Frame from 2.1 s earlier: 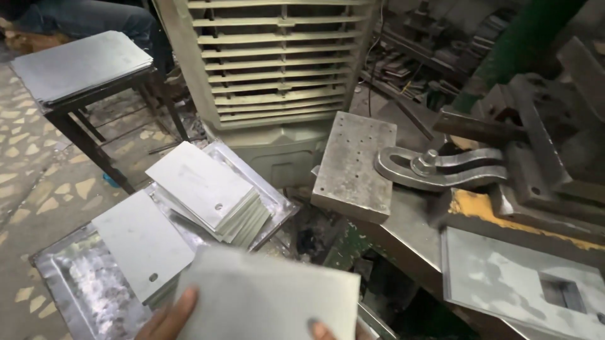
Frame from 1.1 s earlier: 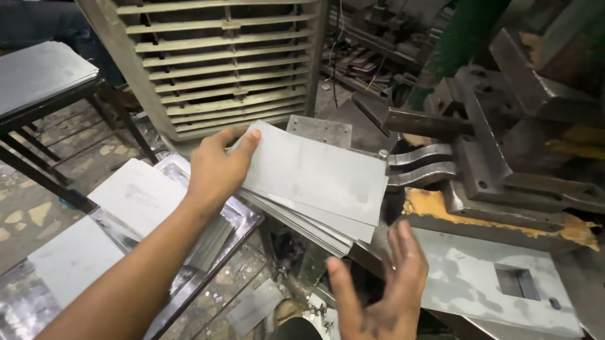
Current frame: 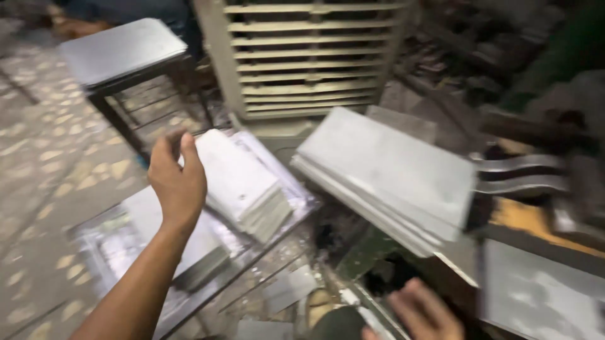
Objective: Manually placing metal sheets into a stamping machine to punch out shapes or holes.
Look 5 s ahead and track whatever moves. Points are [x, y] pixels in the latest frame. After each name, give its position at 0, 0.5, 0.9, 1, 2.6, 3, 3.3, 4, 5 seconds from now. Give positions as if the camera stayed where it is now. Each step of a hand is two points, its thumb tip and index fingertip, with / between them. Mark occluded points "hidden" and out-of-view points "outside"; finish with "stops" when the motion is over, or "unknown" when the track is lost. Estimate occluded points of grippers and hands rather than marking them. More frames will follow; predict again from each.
stack of grey metal sheets: [161, 229] [200, 243] [198, 240] [198, 246] hidden [387, 163] [384, 152] [380, 161] [369, 168]
left hand: [186, 138]/[185, 135] [206, 190]/[176, 190] [199, 190]/[168, 191] [197, 195]/[167, 194] unknown

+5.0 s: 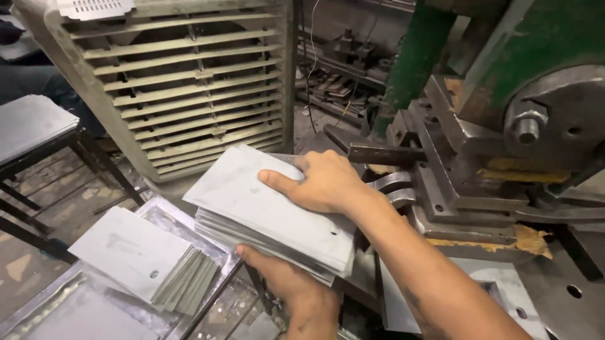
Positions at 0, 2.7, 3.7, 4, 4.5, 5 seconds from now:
thin stack of grey metal sheets: [80, 316] outside [300, 175] [320, 189] stops
grey metal sheet: hidden hidden hidden [244, 160] [450, 247] [423, 189]
left hand: [241, 250]/[277, 220] [139, 300]/[153, 285] [203, 164]/[180, 162] [166, 146]/[168, 149] [362, 236]/[354, 238] [372, 245]/[378, 243]

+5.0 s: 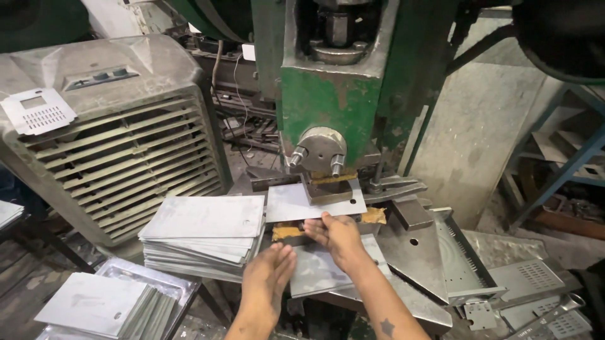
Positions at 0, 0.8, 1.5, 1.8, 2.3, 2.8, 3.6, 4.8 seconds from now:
stack of grey metal sheets: [197, 263] [197, 263] [197, 263] [197, 263] [197, 263] [197, 263] [183, 258] [193, 258]
left hand: [272, 247]/[281, 245] [294, 254]/[301, 254] [264, 238]/[245, 203] [262, 239]/[244, 205] [259, 238]/[241, 205] [255, 227]/[230, 195] [153, 213]/[154, 233] [281, 227]/[269, 213]
right hand: [326, 212]/[317, 218] [324, 206]/[317, 216] [327, 209]/[323, 213] [325, 208]/[323, 215] [323, 209]/[320, 215] [301, 227]/[296, 232] [208, 253]/[246, 226] [360, 208]/[359, 210]

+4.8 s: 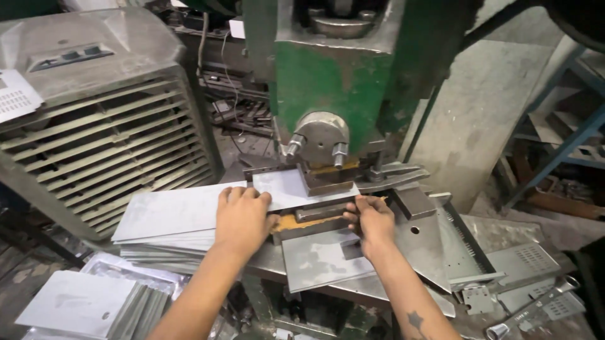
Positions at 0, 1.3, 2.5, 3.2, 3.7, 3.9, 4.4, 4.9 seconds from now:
grey metal sheet: [299, 189] [303, 189] [311, 205] [332, 254] [328, 271] stops
grey metal sheet: hidden hidden hidden [179, 217] [305, 235] [316, 230] [314, 219] [299, 197]
left hand: [277, 219]/[264, 205] [276, 214]/[249, 190] [270, 194]/[245, 180] [225, 179]/[213, 175] [298, 213]/[283, 190] [304, 227]/[280, 192] [279, 215]/[258, 191] [277, 217]/[254, 181]
right hand: [359, 197]/[358, 198] [357, 197]/[362, 204] [332, 217]/[330, 219] [353, 269]/[350, 283] [323, 243]/[322, 248] [334, 238]/[333, 241] [339, 218]/[339, 222] [328, 203]/[326, 207]

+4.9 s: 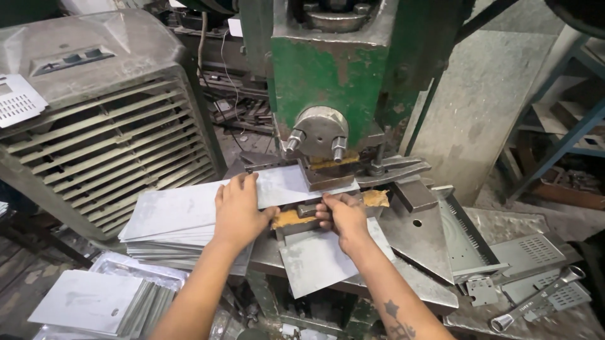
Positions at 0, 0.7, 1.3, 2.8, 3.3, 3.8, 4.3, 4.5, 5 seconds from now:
grey metal sheet: [295, 186] [299, 181] [296, 183] [336, 253] stops
grey metal sheet: hidden hidden hidden [185, 208] [269, 230] [298, 190] [296, 187] [300, 186] [301, 183]
left hand: [276, 210]/[252, 175] [278, 209]/[247, 183] [279, 208]/[247, 181] [240, 166]/[228, 166] [272, 187]/[275, 183] [274, 186]/[257, 168] [274, 206]/[248, 173] [278, 207]/[246, 178] [278, 205]/[244, 177]
right hand: [326, 195]/[324, 199] [327, 194]/[327, 203] [327, 194]/[328, 203] [365, 264]/[364, 277] [296, 245]/[292, 246] [331, 201]/[329, 200] [322, 195]/[322, 199] stops

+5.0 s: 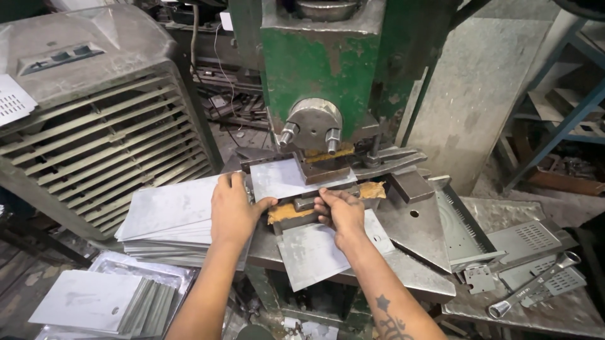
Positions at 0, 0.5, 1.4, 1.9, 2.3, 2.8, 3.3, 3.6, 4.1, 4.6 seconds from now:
grey metal sheet: [297, 179] [294, 180] [328, 235] [331, 251] [329, 258] stops
grey metal sheet: hidden hidden hidden [180, 207] [254, 215] [276, 206] [291, 180] [296, 180] stops
left hand: [276, 202]/[240, 174] [277, 200]/[242, 174] [260, 178]/[230, 168] [223, 169]/[202, 168] [262, 171]/[273, 173] [245, 170]/[256, 176] [267, 201]/[239, 176] [268, 206]/[237, 181] stops
right hand: [323, 191]/[323, 193] [323, 190]/[323, 193] [359, 248]/[358, 253] [338, 248]/[334, 259] [306, 223]/[302, 224] [304, 208]/[305, 211] [323, 192]/[323, 193] [327, 190]/[326, 193] stops

